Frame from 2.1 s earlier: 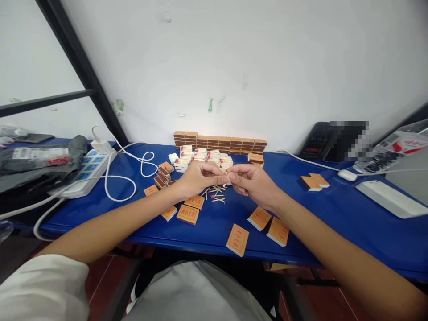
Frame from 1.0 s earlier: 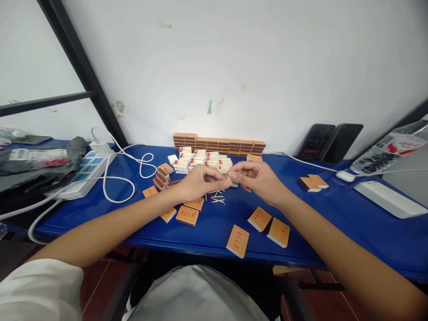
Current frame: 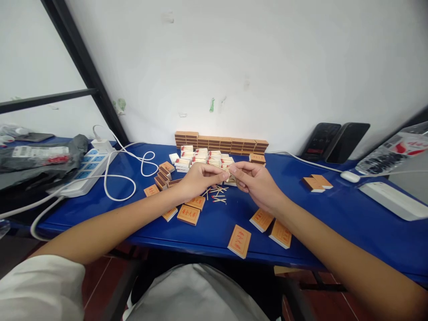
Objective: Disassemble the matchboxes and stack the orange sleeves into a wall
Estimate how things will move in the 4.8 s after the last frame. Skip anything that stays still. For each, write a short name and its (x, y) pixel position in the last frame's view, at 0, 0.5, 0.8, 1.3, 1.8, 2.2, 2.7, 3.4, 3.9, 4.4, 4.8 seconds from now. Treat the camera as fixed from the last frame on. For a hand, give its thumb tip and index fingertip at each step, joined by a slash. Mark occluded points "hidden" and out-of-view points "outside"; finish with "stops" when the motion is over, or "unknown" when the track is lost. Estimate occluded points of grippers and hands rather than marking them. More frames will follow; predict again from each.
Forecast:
bunch of red-tipped matches: (229, 177) (229, 179) (231, 183) (219, 202) stops
left hand: (234, 177)/(231, 178) (235, 179)/(232, 181) (226, 159)/(224, 164) (215, 146)/(213, 162) (214, 147)/(212, 161) (220, 163)/(217, 169) (219, 163)/(217, 168) (219, 165)/(218, 169) stops
right hand: (230, 168)/(228, 171) (229, 170)/(225, 176) (225, 176)/(224, 180) (216, 205)/(217, 202) (219, 204)/(223, 202) (218, 188)/(229, 192) (223, 194)/(227, 195) (232, 195)/(232, 198) (225, 198)/(225, 201) (220, 193)/(224, 195) (222, 195)/(227, 199)

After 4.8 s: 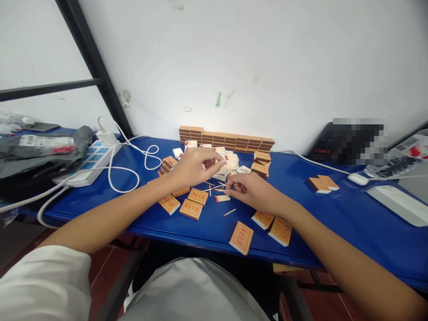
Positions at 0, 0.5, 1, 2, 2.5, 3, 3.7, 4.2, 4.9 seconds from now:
left hand: (224, 163)/(222, 167) (224, 164)/(222, 168) (224, 165)/(221, 170) (224, 165)/(222, 169) (224, 165)/(222, 169) (222, 163)/(217, 169) (221, 164)/(217, 170) (221, 165)/(217, 171) (219, 176)/(216, 177)
right hand: (225, 191)/(230, 195) (226, 194)/(230, 198) (228, 188)/(227, 191) (224, 191)/(228, 196) (230, 186)/(228, 189) (226, 193)/(228, 197) (225, 207)/(229, 208) (221, 199)/(223, 196) (227, 196)/(230, 195)

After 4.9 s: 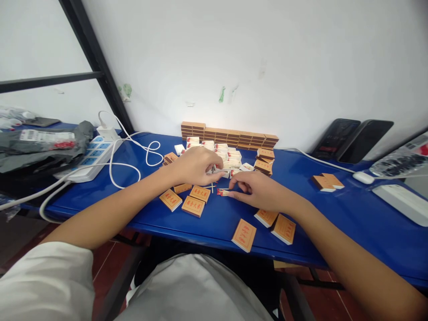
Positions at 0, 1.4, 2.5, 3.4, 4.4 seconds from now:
bunch of red-tipped matches: (223, 192) (228, 189) (231, 190) stops
left hand: (222, 173)/(219, 174) (214, 187)/(206, 183) (212, 191)/(206, 190) (208, 191)/(204, 192) (216, 186)/(207, 184)
right hand: (229, 193)/(233, 192) (229, 190)/(235, 191) (234, 186)/(237, 187) (233, 183)/(234, 185) (223, 184)/(222, 186)

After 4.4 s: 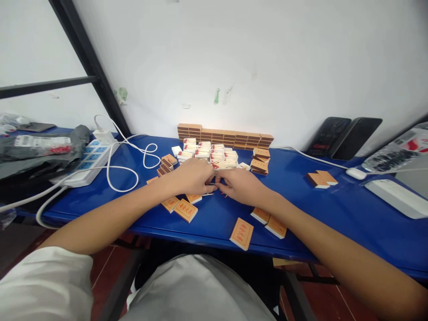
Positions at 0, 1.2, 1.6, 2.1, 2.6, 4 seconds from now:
left hand: (213, 186)/(204, 185) (215, 188)/(212, 183) (215, 189)/(211, 186) (210, 185)/(209, 186) (220, 176)/(219, 178) (207, 187)/(209, 183)
right hand: (220, 184)/(219, 186) (221, 176)/(220, 181) (227, 171)/(227, 178) (229, 172)/(229, 178) (232, 170)/(234, 177) (237, 185)/(240, 187)

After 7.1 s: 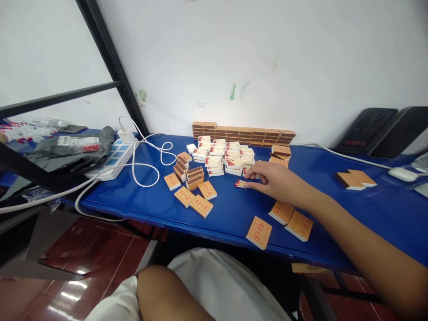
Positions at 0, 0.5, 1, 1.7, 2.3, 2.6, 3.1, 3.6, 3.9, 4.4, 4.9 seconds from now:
orange matchbox sleeves: (281, 151) (281, 151) (281, 151) (281, 151) (281, 151) (281, 151) (282, 147) (280, 147) (279, 148) (278, 147) (228, 122)
right hand: (244, 183)/(248, 181) (247, 180)/(251, 181) (254, 176)/(256, 177) (251, 182)/(253, 183) (252, 172)/(252, 169) (254, 176)/(256, 170) (284, 155)/(276, 147) (282, 153)/(280, 145) (282, 155)/(282, 147) (280, 154)/(283, 147) (233, 125)/(232, 120)

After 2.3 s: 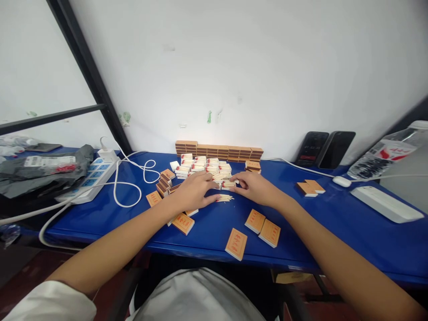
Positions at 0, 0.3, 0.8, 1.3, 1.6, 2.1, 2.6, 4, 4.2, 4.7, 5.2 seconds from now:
orange matchbox sleeves: (253, 165) (253, 165) (252, 165) (252, 164) (252, 165) (250, 165) (208, 143) (209, 145) stops
left hand: (220, 197)/(218, 190) (218, 192)/(217, 188) (220, 188)/(217, 187) (219, 187)/(218, 186) (217, 185)/(216, 186) (208, 170)/(206, 171) (176, 143)/(176, 144) (179, 149)/(176, 147) (177, 147)/(174, 145) stops
right hand: (230, 187)/(230, 185) (232, 191)/(233, 186) (255, 172)/(247, 165) (254, 169)/(252, 163) (254, 172)/(254, 164) (252, 170)/(254, 164) (212, 146)/(211, 141) (209, 146)/(214, 144) (224, 155)/(228, 155) (250, 184)/(258, 179) (254, 184)/(259, 179)

